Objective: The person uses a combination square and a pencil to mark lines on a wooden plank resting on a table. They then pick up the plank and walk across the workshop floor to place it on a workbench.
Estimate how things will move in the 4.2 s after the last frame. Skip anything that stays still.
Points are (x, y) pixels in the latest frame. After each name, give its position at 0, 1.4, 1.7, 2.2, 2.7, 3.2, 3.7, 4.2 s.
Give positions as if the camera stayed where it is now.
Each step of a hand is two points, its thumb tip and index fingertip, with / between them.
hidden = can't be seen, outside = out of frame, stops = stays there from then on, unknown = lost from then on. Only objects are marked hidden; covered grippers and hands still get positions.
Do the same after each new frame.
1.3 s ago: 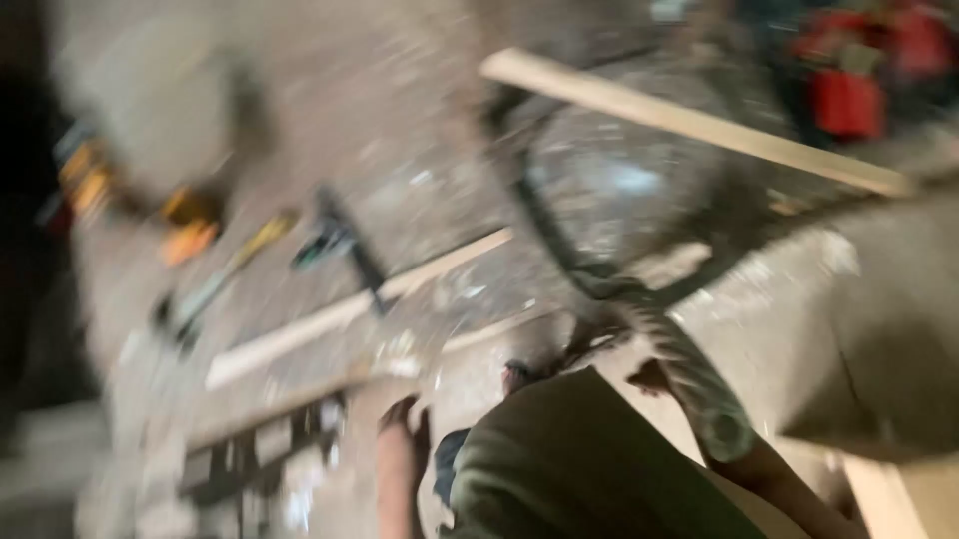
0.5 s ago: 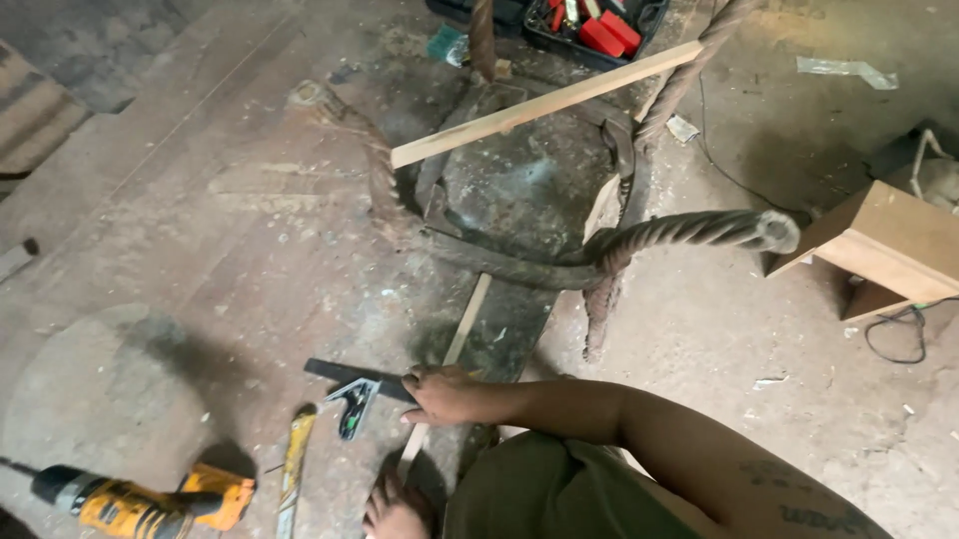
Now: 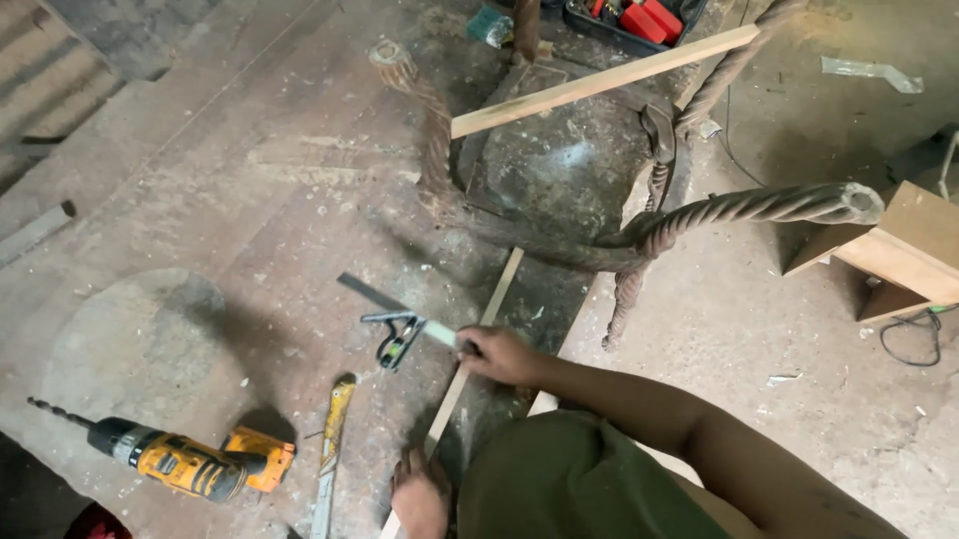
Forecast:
narrow wooden strip with reddish end: (447, 407) (465, 276) (447, 287) (451, 268) (496, 281) (479, 308) (447, 304) (435, 324)
metal combination square: (405, 320) (569, 306) (568, 312) (581, 307) (609, 316) (607, 315) (577, 314) (487, 314)
left hand: (434, 461)/(416, 443) (376, 397)/(374, 380) (389, 405)/(370, 383) (412, 397)/(392, 373) (421, 390)/(409, 372) (392, 411)/(392, 403) (388, 411)/(375, 403) (426, 436)/(403, 428)
right hand: (461, 360)/(455, 344) (571, 372)/(567, 357) (571, 370)/(567, 352) (581, 365)/(577, 348) (602, 370)/(602, 351) (602, 376)/(606, 361) (588, 377)/(589, 358) (527, 350)/(548, 345)

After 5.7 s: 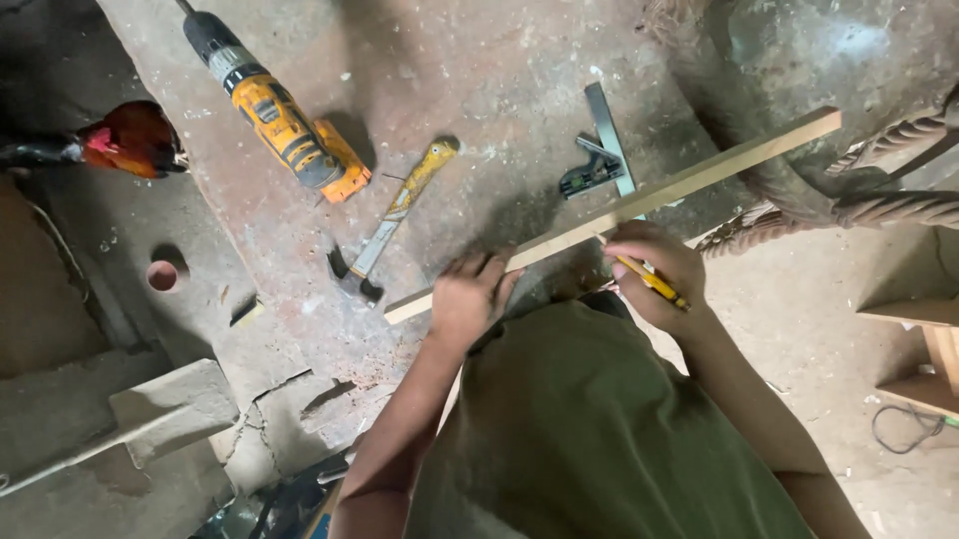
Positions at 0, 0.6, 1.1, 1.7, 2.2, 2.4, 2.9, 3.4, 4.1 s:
narrow wooden strip with reddish end: (607, 219) (593, 233) (603, 228) (595, 227) (520, 192) (504, 198) (476, 186) (466, 191) (466, 191)
metal combination square: (610, 157) (610, 157) (610, 157) (608, 162) (606, 163) (604, 164) (616, 166) (613, 169) (599, 175)
yellow pencil: (649, 279) (602, 264) (597, 283) (674, 281) (651, 233) (643, 238) (702, 290) (830, 266) outside
left hand: (525, 271)/(509, 259) (533, 276)/(524, 258) (536, 273)/(529, 251) (531, 277)/(524, 252) (462, 273)/(453, 265) (457, 271)/(437, 266) (426, 258)/(425, 251) (626, 211)/(613, 197) (616, 187)/(588, 159)
right hand: (612, 268)/(605, 247) (575, 248)/(575, 239) (569, 260)/(573, 265) (649, 247)/(650, 244) (628, 217)/(644, 205) (622, 220)/(638, 210) (691, 263)/(700, 254) (791, 313)/(791, 309) outside

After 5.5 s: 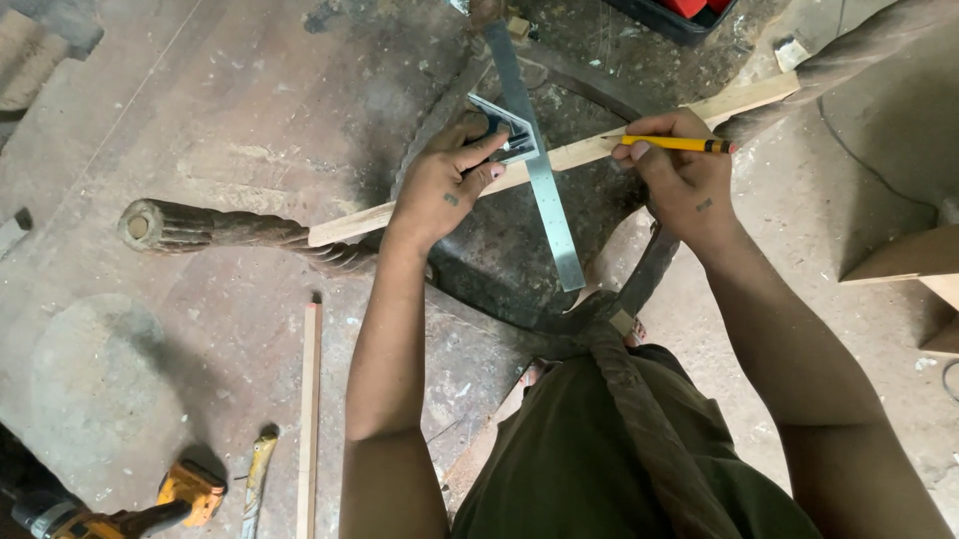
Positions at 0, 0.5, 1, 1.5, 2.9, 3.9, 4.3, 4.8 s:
yellow pencil: (673, 142) (649, 148) (647, 150) (599, 170) (581, 194) (584, 212) (658, 144) (659, 144)
left hand: (498, 155)/(507, 121) (495, 152)/(504, 119) (499, 152)/(506, 119) (498, 153)/(507, 119) (500, 159)/(509, 127) (496, 160)/(509, 126) (506, 155)/(519, 122) (516, 149)/(527, 114)
right hand: (633, 137)/(629, 132) (618, 143)/(620, 137) (614, 143)/(619, 132) (580, 171)/(577, 155) (565, 186)/(559, 173) (563, 196)/(555, 190) (642, 136)/(635, 119) (642, 137)/(639, 119)

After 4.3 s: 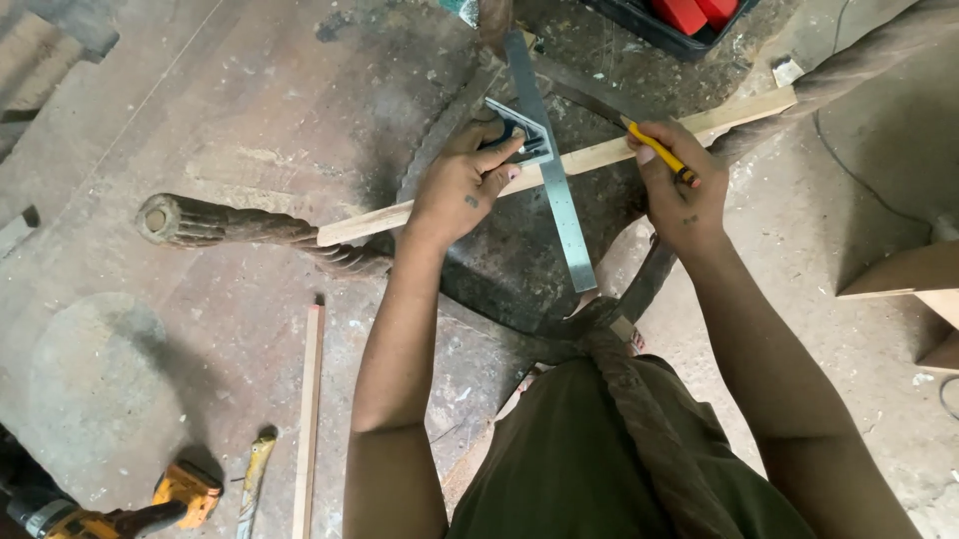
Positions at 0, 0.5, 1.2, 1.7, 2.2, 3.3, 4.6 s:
metal combination square: (544, 151) (553, 151) (557, 149) (556, 149) (556, 149) (530, 178) (534, 175)
yellow pencil: (661, 151) (662, 151) (652, 170) (623, 192) (610, 207) (640, 220) (597, 231)
left hand: (512, 160)/(526, 128) (522, 154)/(534, 121) (523, 155)/(533, 124) (524, 157)/(533, 123) (524, 153)/(534, 122) (515, 194)/(491, 187) (515, 192)/(492, 178)
right hand: (645, 144)/(639, 128) (645, 145)/(643, 128) (625, 165)/(625, 145) (606, 194)/(602, 171) (593, 205)/(588, 186) (618, 216)/(615, 201) (588, 233)/(579, 207)

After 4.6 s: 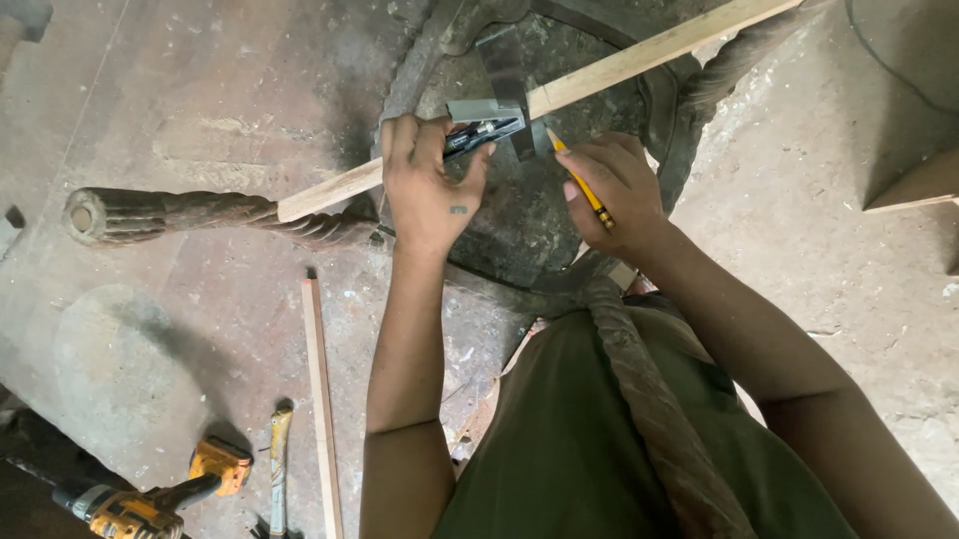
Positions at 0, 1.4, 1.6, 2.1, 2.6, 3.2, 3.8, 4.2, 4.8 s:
metal combination square: (505, 120) (504, 121) (504, 121) (504, 119) (504, 121) (506, 121) (526, 113) stops
yellow pencil: (580, 178) (562, 175) (561, 176) (559, 176) (563, 177) (575, 174) (613, 182) (586, 173) (582, 166)
left hand: (486, 142)/(457, 129) (487, 144)/(453, 133) (488, 143)/(451, 132) (488, 144)/(451, 133) (489, 143)/(453, 134) (490, 145)/(452, 131) (510, 135)/(474, 124) stops
right hand: (570, 182)/(557, 152) (553, 180)/(538, 152) (552, 182)/(536, 154) (552, 183)/(535, 154) (554, 181)/(539, 157) (564, 188)/(548, 158) (599, 182)/(590, 162) (573, 174)/(559, 153) (569, 164)/(554, 147)

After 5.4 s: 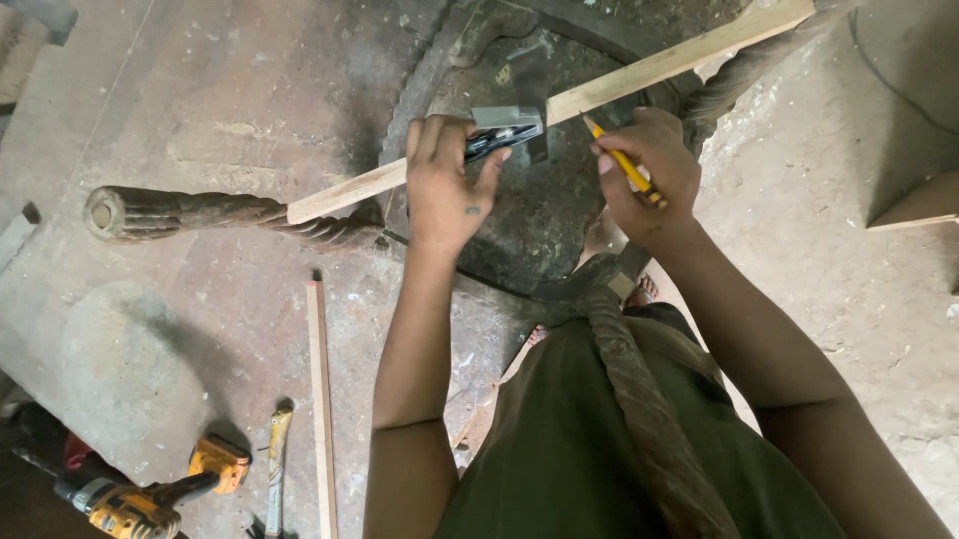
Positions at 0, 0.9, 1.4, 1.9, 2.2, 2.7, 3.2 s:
metal combination square: (524, 124) (478, 141) (522, 128) (529, 126) (528, 127) (530, 125) (517, 135)
yellow pencil: (625, 162) (599, 131) (652, 98) (630, 115) (600, 176) (591, 168) (635, 146)
left hand: (507, 147)/(478, 136) (475, 159)/(444, 144) (506, 148)/(474, 135) (515, 148)/(476, 136) (512, 147)/(478, 138) (513, 146)/(479, 136) (507, 161)/(472, 158)
right hand: (600, 158)/(599, 142) (582, 124)/(560, 135) (633, 91)/(613, 84) (607, 107)/(596, 102) (578, 168)/(571, 159) (571, 157)/(561, 147) (613, 142)/(604, 118)

